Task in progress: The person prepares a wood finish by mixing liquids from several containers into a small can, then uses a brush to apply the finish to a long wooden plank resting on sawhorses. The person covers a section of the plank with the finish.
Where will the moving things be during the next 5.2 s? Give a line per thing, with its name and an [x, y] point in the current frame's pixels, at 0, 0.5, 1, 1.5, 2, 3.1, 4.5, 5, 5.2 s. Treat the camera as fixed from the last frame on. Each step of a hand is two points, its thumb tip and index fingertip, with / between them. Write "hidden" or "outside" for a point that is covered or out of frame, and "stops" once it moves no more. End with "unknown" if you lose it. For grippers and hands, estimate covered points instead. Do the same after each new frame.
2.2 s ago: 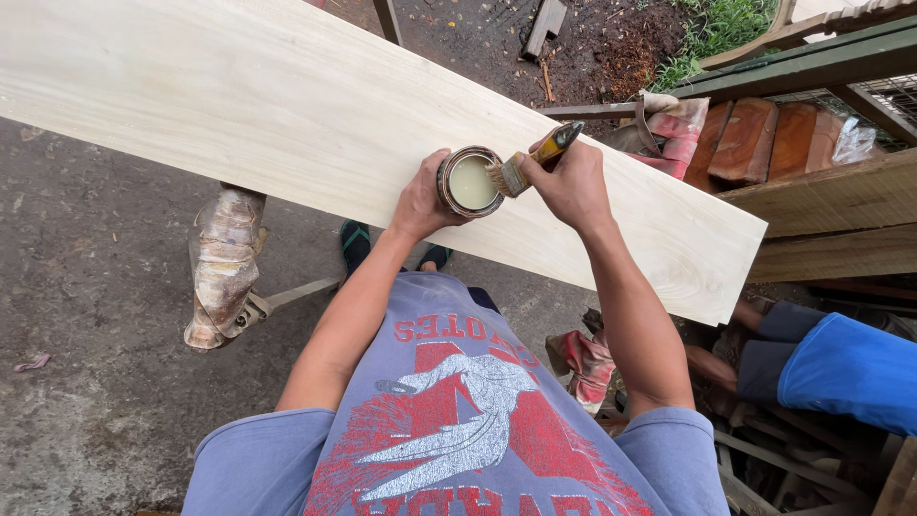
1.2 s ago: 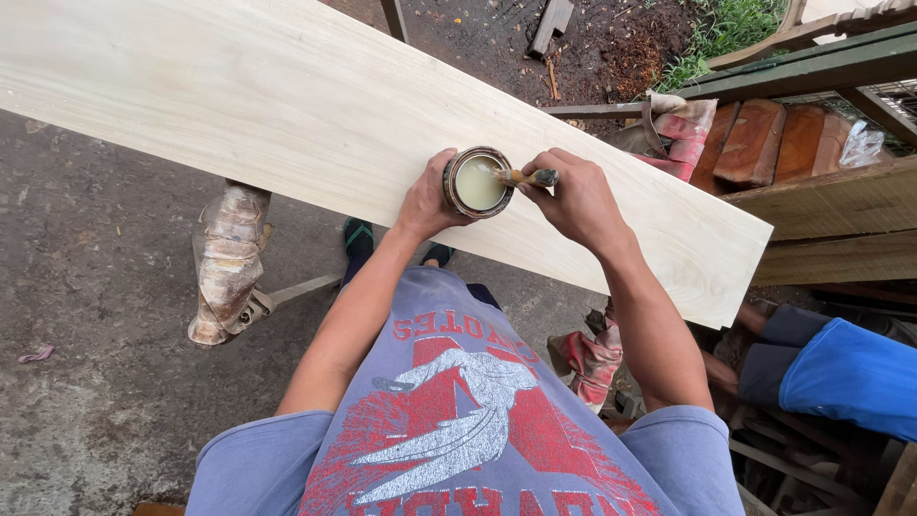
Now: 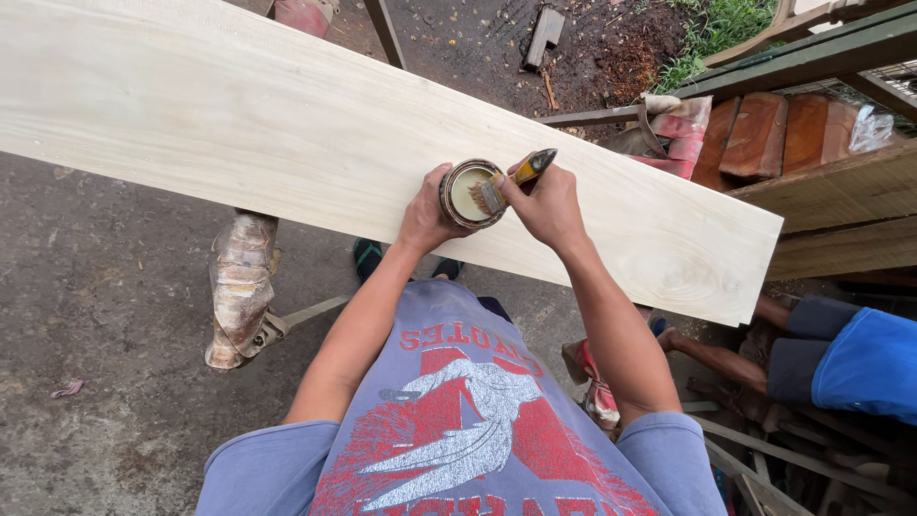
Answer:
yellow-handled paintbrush: [513, 178] [547, 180] [543, 183] [524, 192] [517, 200] [523, 210] [515, 182] [516, 173] [545, 170]
right hand: [500, 179]/[515, 178] [535, 178]/[544, 179] [532, 175]/[539, 177] [519, 203]/[522, 188] [513, 212]/[518, 197] [524, 221]/[506, 206] [501, 186]/[510, 180] [515, 175]/[523, 169] [528, 171]/[537, 168]

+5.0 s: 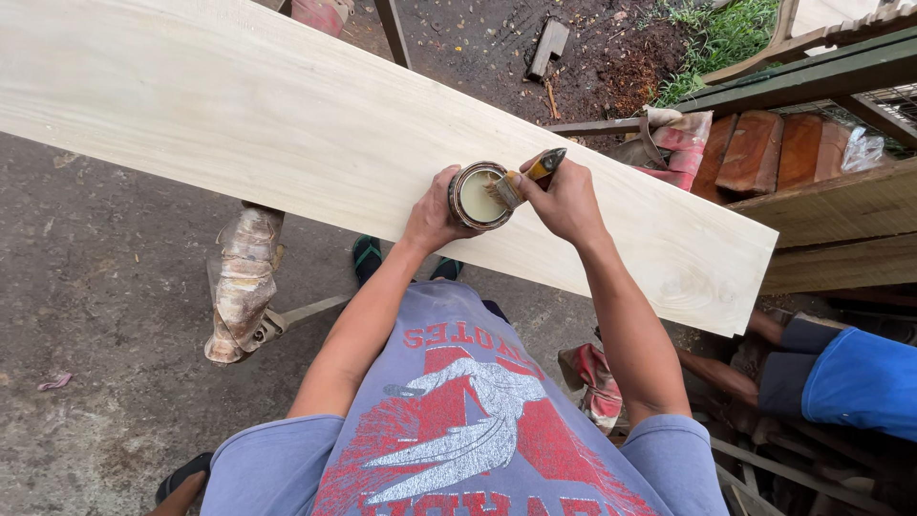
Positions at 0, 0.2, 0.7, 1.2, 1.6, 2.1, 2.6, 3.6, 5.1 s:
yellow-handled paintbrush: [526, 176] [554, 175] [535, 184] [510, 191] [536, 193] [560, 207] [510, 188] [491, 194] [549, 182]
right hand: [524, 178]/[533, 174] [538, 175]/[546, 173] [520, 183]/[532, 180] [492, 194]/[501, 190] [526, 190]/[533, 191] [554, 203]/[559, 199] [503, 193]/[511, 187] [483, 202]/[492, 195] [540, 179]/[547, 180]

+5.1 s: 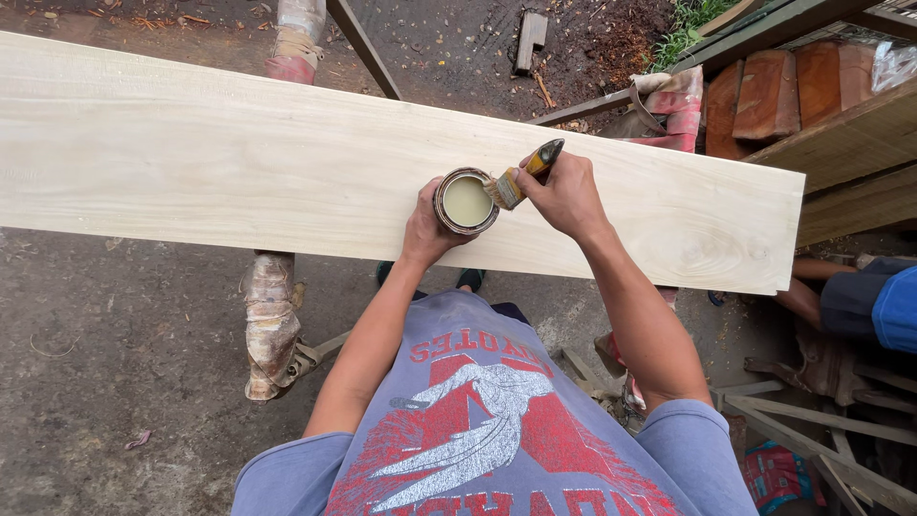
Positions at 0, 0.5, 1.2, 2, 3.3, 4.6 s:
yellow-handled paintbrush: [524, 173] [507, 183] [528, 194] [684, 224] [636, 179] [812, 180]
left hand: [477, 232]/[440, 179] [477, 232]/[440, 180] [472, 232]/[439, 178] [465, 237]/[438, 195] [524, 259]/[536, 200] [525, 258]/[535, 200]
right hand: [514, 172]/[523, 172] [503, 194]/[507, 183] [527, 199]/[533, 191] [689, 221]/[685, 219] [645, 182]/[650, 177] [791, 177]/[793, 174]

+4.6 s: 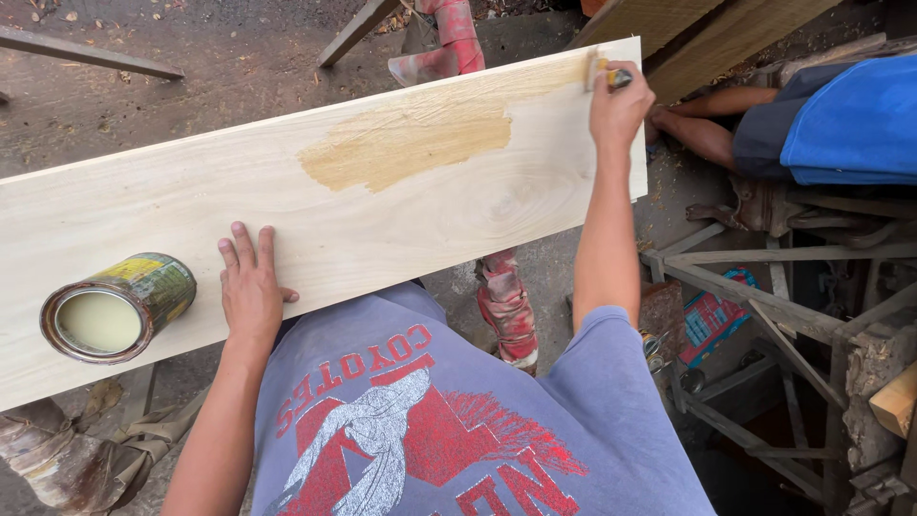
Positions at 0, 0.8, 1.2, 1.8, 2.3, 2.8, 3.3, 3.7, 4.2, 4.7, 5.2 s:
yellow-handled paintbrush: [609, 75] [640, 180] [627, 151] [657, 250] [644, 230] [627, 227] [572, 245] [409, 297] [311, 319] [81, 351] [112, 324]
left hand: [288, 299]/[264, 231] [285, 301]/[258, 229] [355, 278]/[335, 214] [407, 274]/[422, 217] [410, 270]/[423, 214] [409, 272]/[415, 220] [354, 298]/[356, 254] [295, 331]/[292, 299] [187, 357]/[179, 362] [192, 326]/[97, 319] [215, 321]/[121, 314]
right hand: [584, 78]/[585, 72] [647, 161]/[647, 164] [633, 144]/[632, 150] [653, 240]/[659, 237] [619, 231]/[624, 223] [614, 232]/[621, 224] [560, 245]/[564, 238] [419, 304]/[423, 293] [309, 324]/[317, 308] [70, 360]/[70, 343] [97, 330]/[108, 314]

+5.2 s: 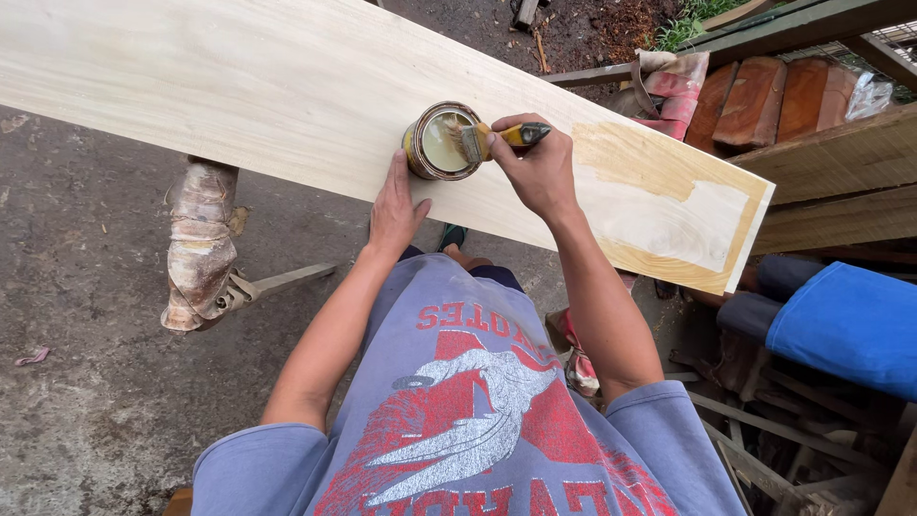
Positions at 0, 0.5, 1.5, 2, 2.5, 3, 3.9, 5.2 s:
small open metal can of finish: [446, 142] [446, 142] [446, 142] [446, 142] [446, 142] [446, 142] [442, 137] [592, 195]
yellow-handled paintbrush: [499, 139] [557, 165] [666, 220] [687, 211] [759, 222] [781, 225] [674, 255] [750, 289]
left hand: [429, 203]/[397, 150] [419, 206]/[401, 172] [568, 240]/[573, 202] [551, 223]/[571, 165] [559, 208]/[576, 178] [574, 221]/[588, 183] [423, 169]/[346, 137] [543, 228]/[524, 168]
right hand: [491, 136]/[496, 132] [565, 167]/[562, 163] [664, 218]/[669, 214] [682, 216]/[685, 210] [749, 219]/[752, 215] [761, 221]/[766, 215] [673, 258]/[680, 252] [731, 286]/[735, 282]

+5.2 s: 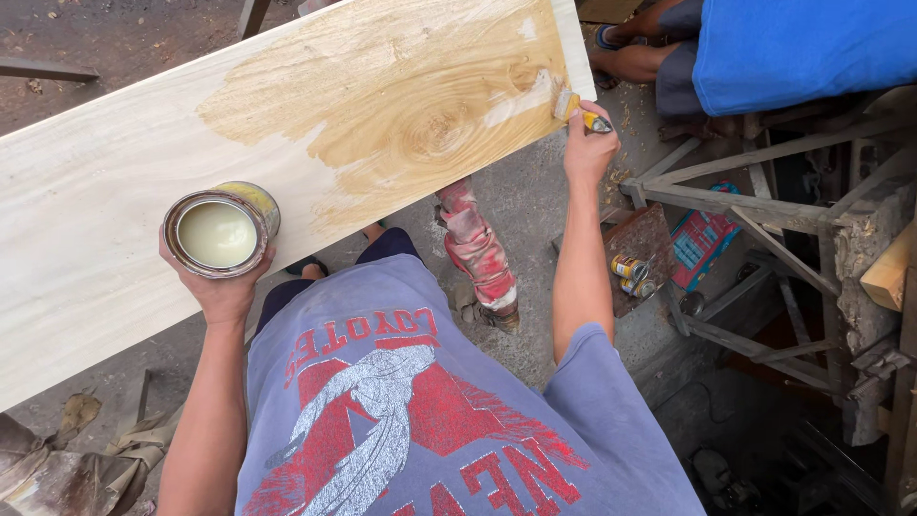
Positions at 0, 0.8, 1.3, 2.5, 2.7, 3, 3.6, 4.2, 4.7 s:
small open metal can of finish: [222, 231] [222, 228] [197, 251] [208, 277] [195, 300] [172, 332] outside outside outside
yellow-handled paintbrush: [579, 112] [442, 161] [451, 140] [437, 60] outside [259, 108] [125, 136] [103, 149] [271, 181]
left hand: [276, 251]/[176, 226] [274, 245]/[175, 219] [264, 258]/[156, 247] [265, 290]/[153, 296] [263, 303]/[149, 318] [246, 323]/[130, 350] [136, 368]/outside [36, 402]/outside [65, 388]/outside
right hand: [554, 125]/[559, 114] [444, 163]/[447, 152] [464, 130]/[469, 118] [453, 68]/[450, 51] outside [276, 115]/[271, 99] [146, 138]/[133, 130] [131, 148]/[119, 142] [280, 190]/[274, 175]

